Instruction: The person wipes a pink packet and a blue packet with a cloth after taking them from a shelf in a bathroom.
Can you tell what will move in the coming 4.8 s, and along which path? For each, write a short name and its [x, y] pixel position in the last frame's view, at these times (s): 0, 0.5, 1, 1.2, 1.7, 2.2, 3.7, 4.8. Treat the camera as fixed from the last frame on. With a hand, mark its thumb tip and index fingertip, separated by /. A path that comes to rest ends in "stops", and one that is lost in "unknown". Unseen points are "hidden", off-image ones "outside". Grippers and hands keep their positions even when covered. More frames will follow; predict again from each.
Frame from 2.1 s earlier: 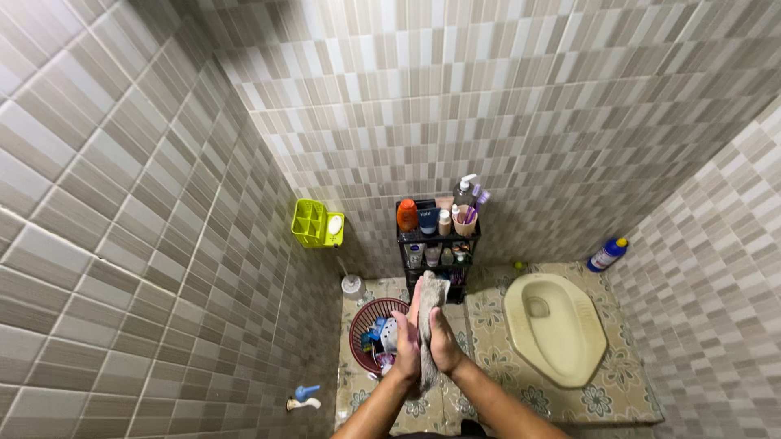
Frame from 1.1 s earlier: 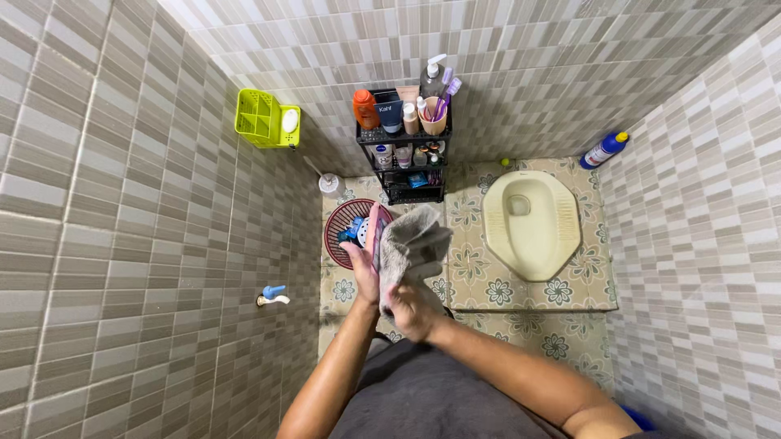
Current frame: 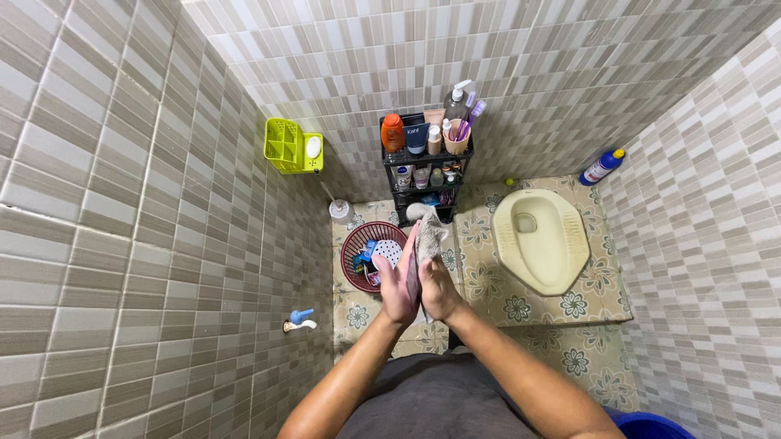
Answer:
grey cloth: [428, 244] [411, 275] [458, 240] [475, 215] [418, 242] [430, 240] [417, 258] [455, 290]
pink Klin packet: [414, 266] [405, 245] [410, 270] [392, 261] [405, 240] [414, 264] hidden [430, 252]
left hand: [370, 254]/[420, 224] [357, 231]/[423, 214] [352, 243]/[432, 232] [335, 235]/[412, 211] [370, 229]/[409, 206] [382, 248]/[409, 216] [392, 263]/[392, 219] [399, 245]/[425, 222]
right hand: [427, 263]/[405, 242] [401, 342]/[391, 285] [448, 263]/[444, 224] [467, 270]/[458, 229] [416, 284]/[401, 242] [422, 263]/[408, 228] [421, 279]/[406, 267] [455, 268]/[455, 256]

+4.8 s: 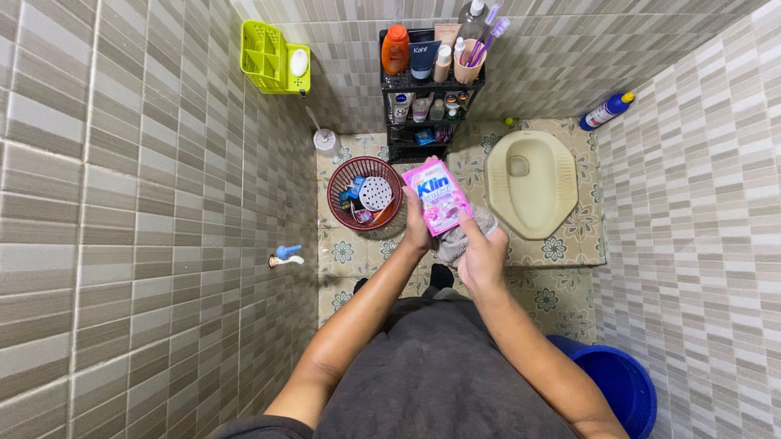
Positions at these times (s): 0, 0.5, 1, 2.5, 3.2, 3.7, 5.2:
grey cloth: [461, 239] [468, 226] [449, 232] [444, 198] [438, 222] [444, 221] [433, 159]
pink Klin packet: [437, 196] [398, 177] [453, 181] [462, 219] [408, 207] [409, 184] [441, 137]
left hand: [403, 187]/[431, 162] [342, 157]/[407, 124] [405, 194]/[453, 148] [469, 232]/[473, 198] [404, 196]/[416, 182] [402, 169]/[408, 166] [427, 141]/[419, 147]
right hand: [464, 215]/[465, 202] [457, 283]/[453, 263] [430, 276]/[426, 223] [483, 180]/[461, 172] [437, 192]/[425, 189] [433, 198]/[435, 190] [437, 138]/[441, 141]

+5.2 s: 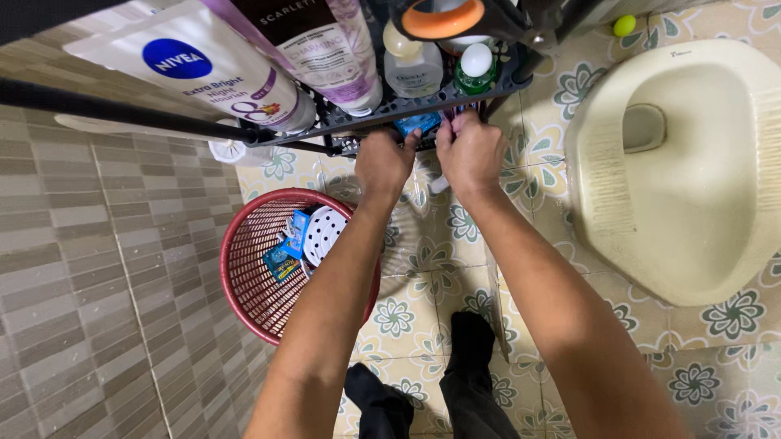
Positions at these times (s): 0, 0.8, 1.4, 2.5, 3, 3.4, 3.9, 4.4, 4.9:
left hand: [418, 132]/[401, 147] [416, 124]/[403, 120] [446, 122]/[430, 113] [374, 422]/[374, 381] unknown
right hand: [443, 123]/[453, 128] [435, 123]/[444, 128] [448, 129]/[450, 135] outside/[412, 410] unknown

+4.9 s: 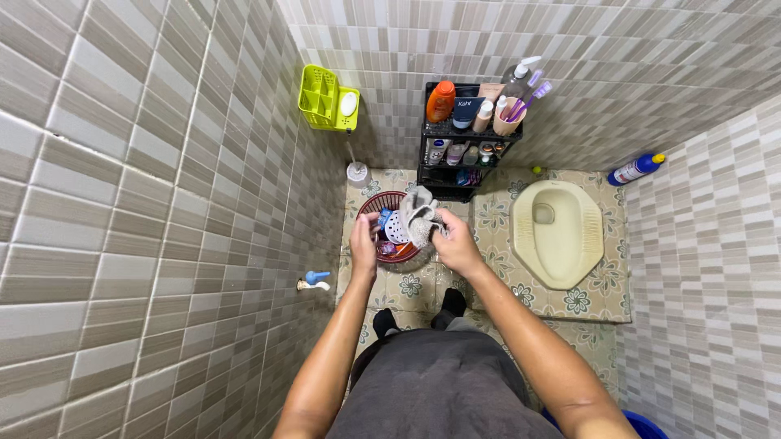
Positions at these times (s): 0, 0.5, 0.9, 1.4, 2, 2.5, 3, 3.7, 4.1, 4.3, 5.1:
grey cloth: [419, 215] [442, 235] [459, 249] [473, 235] [467, 235] [475, 213] [489, 208] [460, 231] [444, 225] [458, 233] [405, 214]
left hand: [375, 217]/[385, 215] [431, 208]/[449, 218] [456, 215]/[463, 225] [460, 210]/[466, 228] [457, 212]/[461, 230] [426, 206]/[430, 200] [463, 230]/[460, 215] [440, 206]/[426, 202] [405, 217]/[402, 178] [441, 225]/[451, 209] [394, 208]/[394, 203]
right hand: [427, 231]/[420, 216] [437, 247]/[429, 236] [443, 252]/[441, 253] [465, 243]/[459, 244] [461, 244]/[456, 249] [500, 213]/[490, 205] [514, 211]/[496, 194] [504, 234]/[503, 244] [465, 205]/[456, 204] [460, 212]/[454, 202] [429, 205]/[420, 205]

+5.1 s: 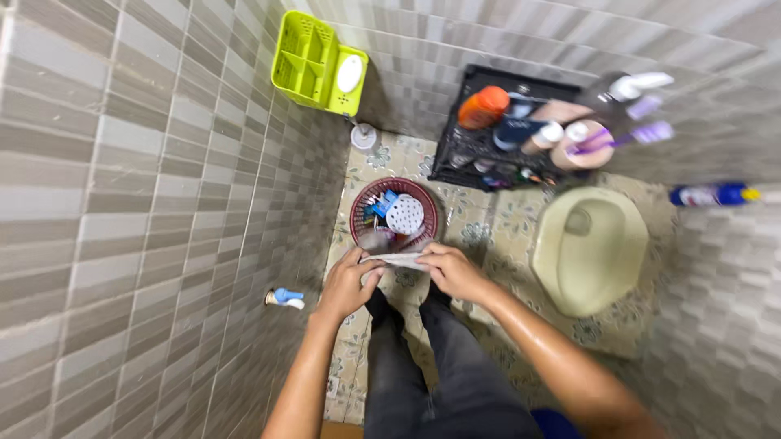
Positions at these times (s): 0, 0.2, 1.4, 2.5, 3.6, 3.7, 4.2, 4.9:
grey cloth: [397, 261] [381, 214] hidden hidden hidden [327, 191] stops
blue packet strip: [383, 204] [383, 204] [383, 204] [383, 198] [351, 294] [344, 316] [338, 331] [326, 315]
left hand: [378, 271]/[379, 263] [363, 201]/[359, 196] [380, 223]/[380, 222] [382, 209]/[383, 213] [343, 305]/[350, 296] [339, 315]/[351, 304] [330, 327]/[339, 313] [319, 327]/[331, 311]
right hand: [429, 266]/[417, 262] [403, 205]/[391, 197] [411, 203]/[408, 195] [424, 227]/[421, 222] [354, 304]/[351, 301] [348, 328]/[346, 326] [349, 336]/[341, 331] [319, 283]/[323, 286]

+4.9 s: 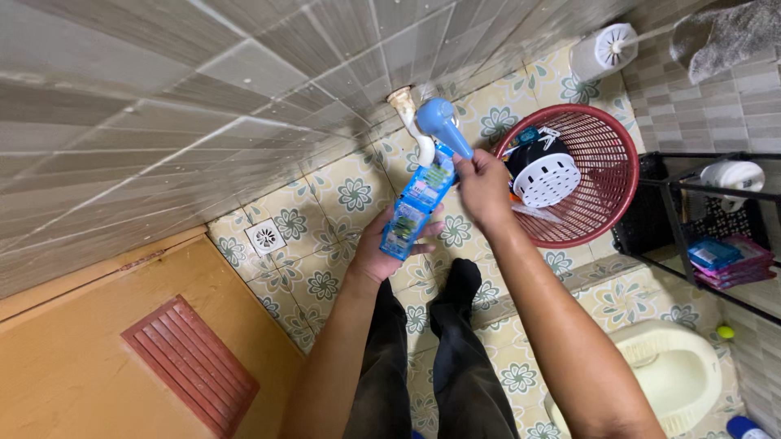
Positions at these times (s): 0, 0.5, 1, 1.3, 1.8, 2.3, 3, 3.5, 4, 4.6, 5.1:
blue packet strip: [417, 205] [412, 178] [430, 183] [404, 173] [411, 173] [398, 174] [403, 173] [402, 184] [412, 168] [412, 173] [401, 184]
left hand: [389, 207]/[419, 203] [388, 182]/[413, 176] [383, 185]/[409, 173] [380, 172]/[407, 151] [344, 169]/[412, 150] [354, 166]/[405, 150] [349, 170]/[413, 150] [359, 161]/[419, 145] [358, 163]/[415, 146] [348, 174]/[401, 165] [347, 175]/[409, 158]
right hand: [456, 156]/[451, 165] [436, 176]/[429, 178] [481, 164]/[465, 166] [480, 141]/[485, 112] [489, 116]/[474, 90] [392, 215]/[406, 169] [402, 216]/[407, 169] [396, 230]/[390, 192] [396, 192]/[415, 143] [400, 229]/[399, 176] [408, 210]/[420, 160]

